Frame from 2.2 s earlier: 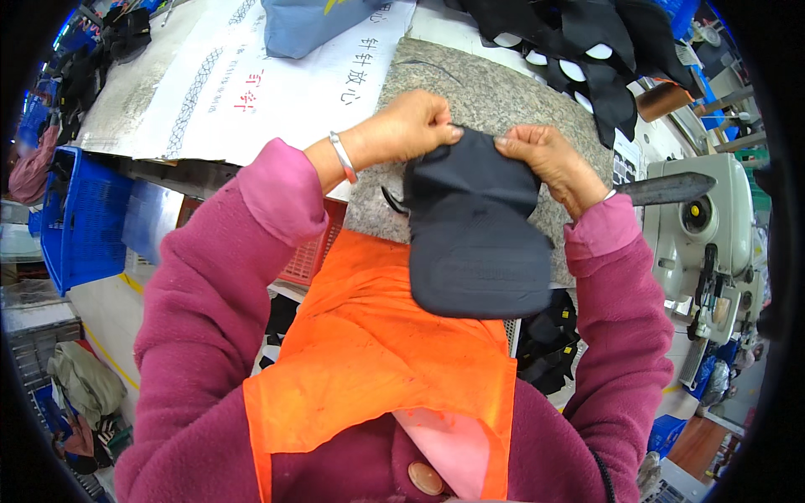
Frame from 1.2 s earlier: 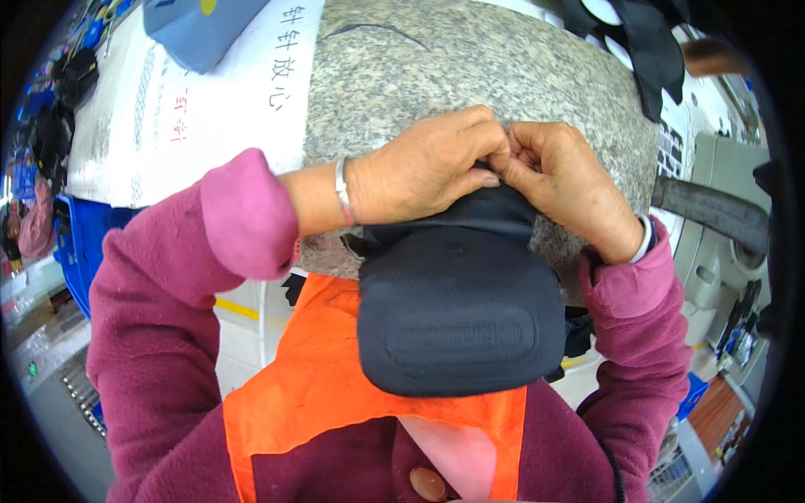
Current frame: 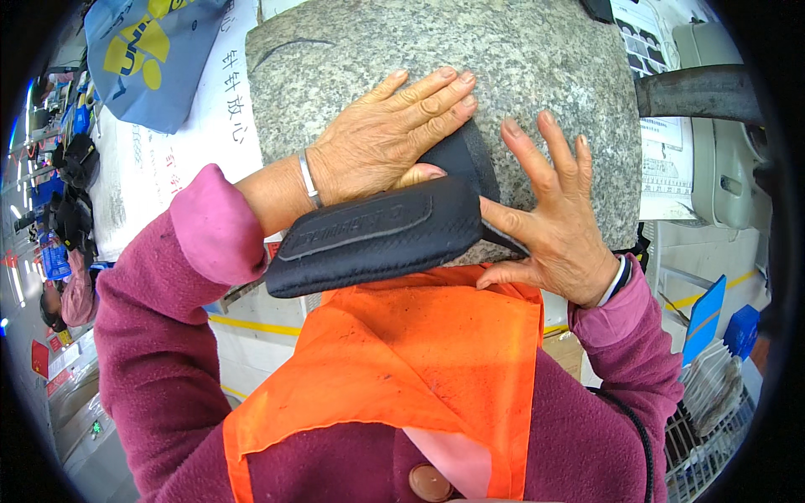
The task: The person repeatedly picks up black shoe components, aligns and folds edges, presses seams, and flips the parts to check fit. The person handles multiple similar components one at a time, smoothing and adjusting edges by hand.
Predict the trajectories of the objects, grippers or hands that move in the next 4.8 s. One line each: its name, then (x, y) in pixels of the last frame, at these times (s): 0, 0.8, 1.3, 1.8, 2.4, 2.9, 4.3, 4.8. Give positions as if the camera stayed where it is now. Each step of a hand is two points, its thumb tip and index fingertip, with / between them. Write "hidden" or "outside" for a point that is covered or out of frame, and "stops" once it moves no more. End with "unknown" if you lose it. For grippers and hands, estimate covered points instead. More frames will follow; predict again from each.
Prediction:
black padded shoe tongue: (402, 216) (425, 220) (426, 223) (418, 239) (437, 215) (442, 207) (435, 190) (430, 178)
left hand: (441, 177)/(470, 102) (442, 187)/(475, 103) (449, 205)/(475, 98) (476, 210)/(510, 94) (490, 84)/(498, 1) (375, 244)/(377, 226) (404, 241)/(395, 238) (354, 116)/(312, 75)
right hand: (482, 276)/(468, 194) (492, 255)/(467, 222) (502, 267)/(484, 239) (500, 266)/(482, 243) (506, 262)/(490, 238) (526, 278)/(499, 248) (352, 95)/(394, 84) (370, 90)/(392, 78)

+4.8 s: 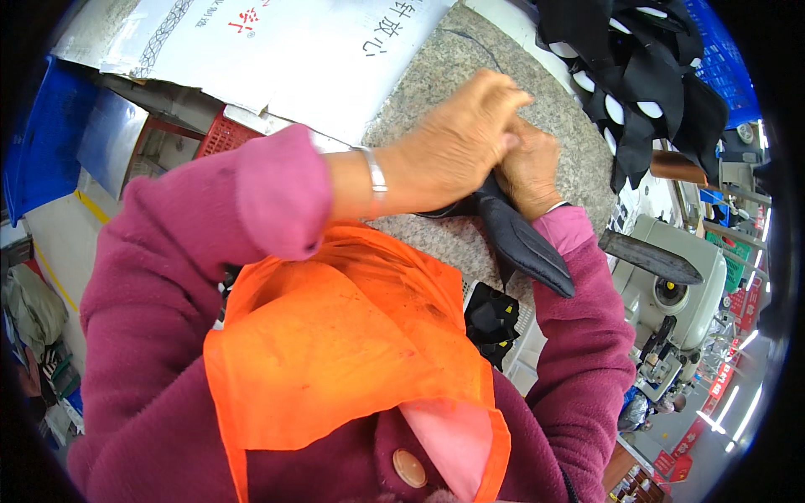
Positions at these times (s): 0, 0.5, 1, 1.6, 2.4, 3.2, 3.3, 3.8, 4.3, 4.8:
black padded shoe tongue: (493, 207) (489, 219) (491, 217) (490, 217) (492, 196) (485, 217) (489, 219) (491, 224) (499, 214) (498, 218)
left hand: (509, 143)/(525, 105) (490, 193)/(538, 144) (486, 185)/(515, 144) (482, 190)/(518, 149) (451, 154)/(494, 113) (494, 214)/(542, 149) (496, 213)/(545, 140) (500, 221)/(553, 140) (499, 206)/(540, 123) (505, 217)/(545, 117)
right hand: (483, 122)/(498, 127) (496, 129)/(503, 118) (474, 281)/(504, 215) (491, 255)/(498, 214) (483, 255)/(494, 219) (548, 244)/(555, 232) (520, 210)/(525, 196) (520, 229)/(522, 210) (542, 137)/(553, 119) (532, 148)/(539, 164)

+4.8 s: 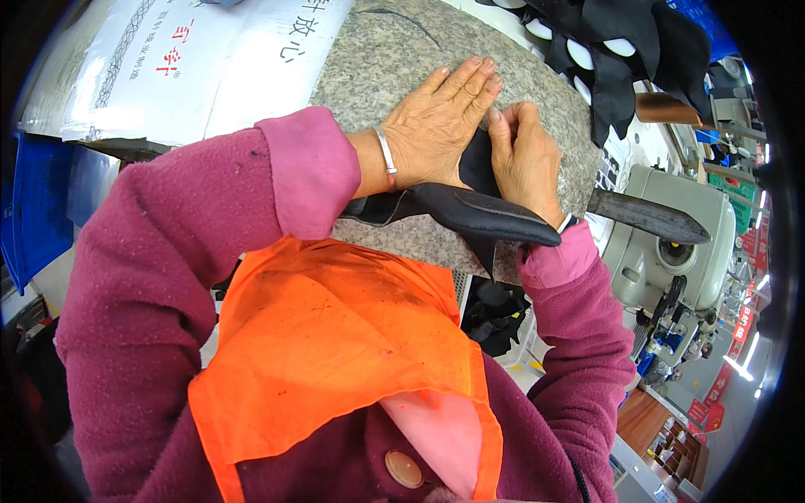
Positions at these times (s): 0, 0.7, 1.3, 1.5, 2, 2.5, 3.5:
black padded shoe tongue: (465, 197) (464, 200) (465, 187) (452, 191) (483, 175) (478, 160) (467, 134)
left hand: (475, 194)/(497, 77) (481, 190)/(495, 84) (477, 168)/(494, 93) (475, 173)/(490, 99) (477, 143)/(490, 91) (451, 116)/(473, 77) (429, 144)/(458, 99)
right hand: (489, 114)/(503, 130) (483, 116)/(497, 130) (548, 109)/(554, 105) (475, 107)/(478, 83) (488, 97)/(506, 70) (474, 85)/(493, 55) (469, 132)/(478, 84)

